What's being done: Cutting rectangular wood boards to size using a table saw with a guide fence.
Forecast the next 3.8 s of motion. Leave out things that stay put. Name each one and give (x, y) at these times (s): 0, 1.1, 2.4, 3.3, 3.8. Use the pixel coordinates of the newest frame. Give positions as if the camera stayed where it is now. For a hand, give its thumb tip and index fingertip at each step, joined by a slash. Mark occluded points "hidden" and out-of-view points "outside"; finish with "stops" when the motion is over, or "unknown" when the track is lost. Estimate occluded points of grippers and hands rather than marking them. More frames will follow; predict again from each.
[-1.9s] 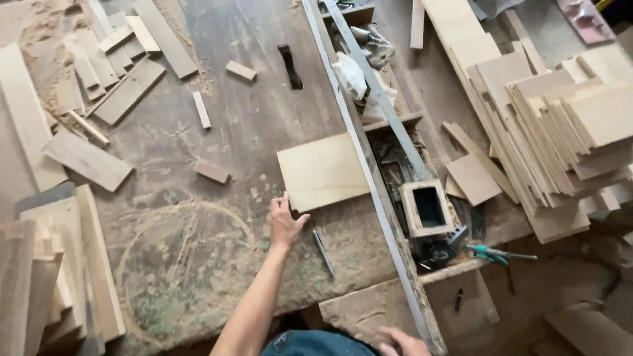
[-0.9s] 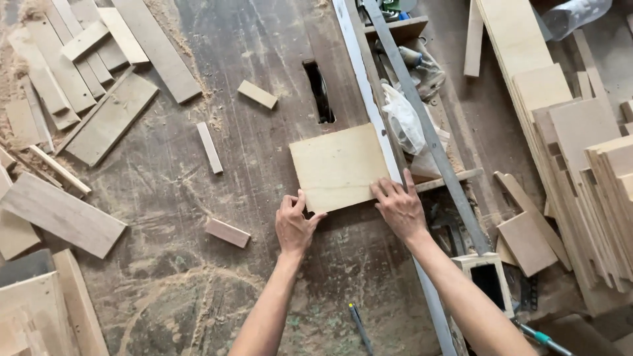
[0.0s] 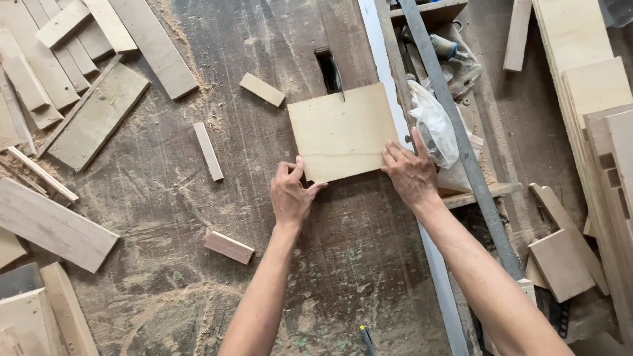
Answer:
pale plywood board: (343, 133) (330, 85) (339, 15) stops
notched plywood half board: hidden hidden (275, 115) (381, 185) (370, 152)
small tan wood block: (262, 90) (256, 85) (226, 112) stops
left hand: (324, 184)/(299, 159) (311, 134)/(286, 112) (278, 167)/(266, 144) (371, 228)/(367, 212) (361, 196)/(359, 179)
right hand: (383, 166)/(385, 150) (371, 120)/(371, 103) (349, 51)/(363, 37) (402, 235)/(395, 208) (391, 194)/(385, 174)

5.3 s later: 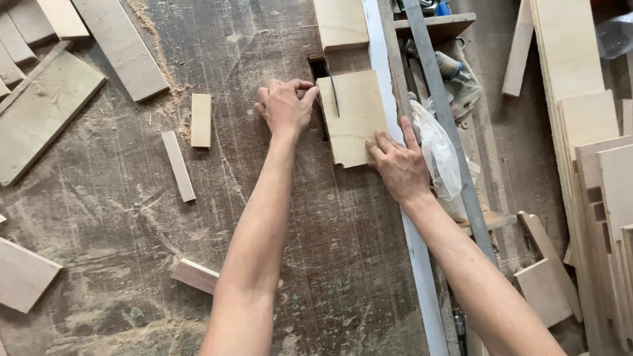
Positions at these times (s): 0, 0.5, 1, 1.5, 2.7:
pale plywood board: (342, 22) (342, 22) (342, 22) (340, 19) outside
notched plywood half board: (354, 119) (352, 105) (349, 93) (349, 85) (349, 48)
left hand: (316, 91)/(310, 89) (313, 75)/(307, 75) (302, 69)/(297, 67) (314, 47)/(299, 49) (304, 15)/(285, 9)
right hand: (371, 163)/(370, 143) (375, 138)/(365, 130) (370, 127)/(362, 117) (369, 117)/(361, 111) (358, 99)/(355, 75)

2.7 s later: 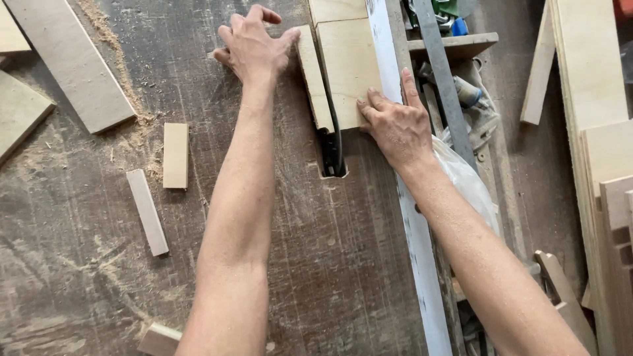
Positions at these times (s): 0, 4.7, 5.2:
notched plywood half board: (351, 71) (355, 40) (355, 40)
narrow plywood offcut strip: (315, 79) outside outside
right hand: (361, 130)/(357, 103) outside outside

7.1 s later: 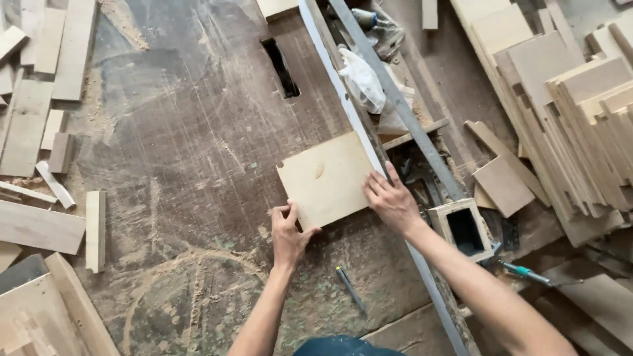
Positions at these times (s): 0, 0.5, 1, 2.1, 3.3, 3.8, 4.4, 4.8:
plywood board with a brown knot: (328, 180) (303, 124) (291, 99) (270, 54) outside outside stops
plywood half board with a knot: hidden hidden hidden hidden (222, 124) (322, 131) (323, 124) (312, 102)
left hand: (319, 227)/(294, 201) (293, 172)/(268, 145) (282, 148)/(257, 121) (265, 100)/(237, 75) (223, 146)/(201, 139) (323, 158)/(304, 148) (320, 148)/(305, 138) (307, 129)/(293, 115)
right hand: (371, 197)/(365, 181) (346, 147)/(339, 128) (334, 125)/(328, 104) (314, 80)/(306, 57) (289, 3)/outside (339, 167)/(329, 140) (343, 160)/(341, 140) (334, 135)/(331, 118)

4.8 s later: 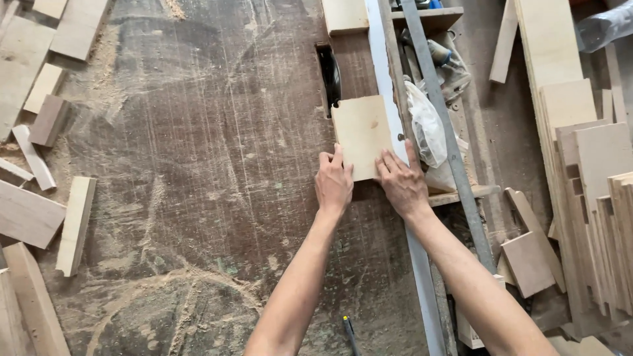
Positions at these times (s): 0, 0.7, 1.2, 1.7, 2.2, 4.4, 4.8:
plywood board with a brown knot: (346, 15) (346, 15) (346, 15) (346, 15) (338, 7) outside outside
plywood half board with a knot: (362, 137) (355, 111) (349, 85) (346, 67) (348, 58) hidden hidden
left hand: (351, 167)/(339, 147) (271, 148)/(273, 141) (288, 116)/(287, 110) (320, 53)/(311, 50) (323, 37)/(318, 34) unknown
right hand: (375, 178)/(378, 159) (370, 151)/(372, 133) (364, 126)/(367, 108) (363, 115)/(364, 91) (355, 102)/(364, 82) unknown

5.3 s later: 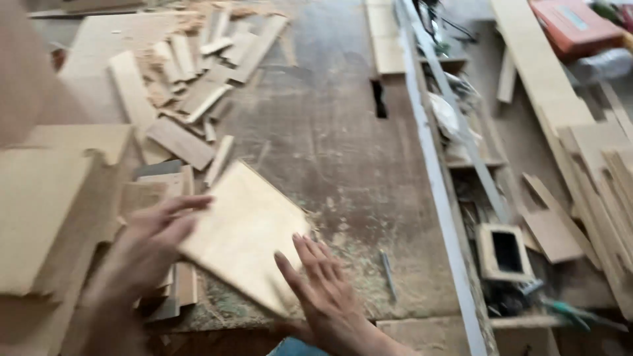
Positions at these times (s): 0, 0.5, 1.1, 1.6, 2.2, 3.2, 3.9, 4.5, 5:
notched plywood board with a stripe: (247, 235) (379, 192) (391, 177) (384, 172) (382, 197) (387, 185) (391, 166) stops
left hand: (192, 217)/(214, 206) (337, 192)/(341, 197) (358, 185)/(347, 169) (367, 160)/(347, 144) (352, 233)/(342, 207) (366, 224)/(350, 196) (369, 202)/(358, 181) stops
right hand: (292, 302)/(284, 256) (398, 213)/(398, 208) (415, 203)/(423, 192) (409, 193)/(425, 187) (418, 243)/(425, 231) (425, 203)/(427, 190) (420, 197)/(419, 176) (426, 188)/(424, 174) (420, 196)/(419, 176)

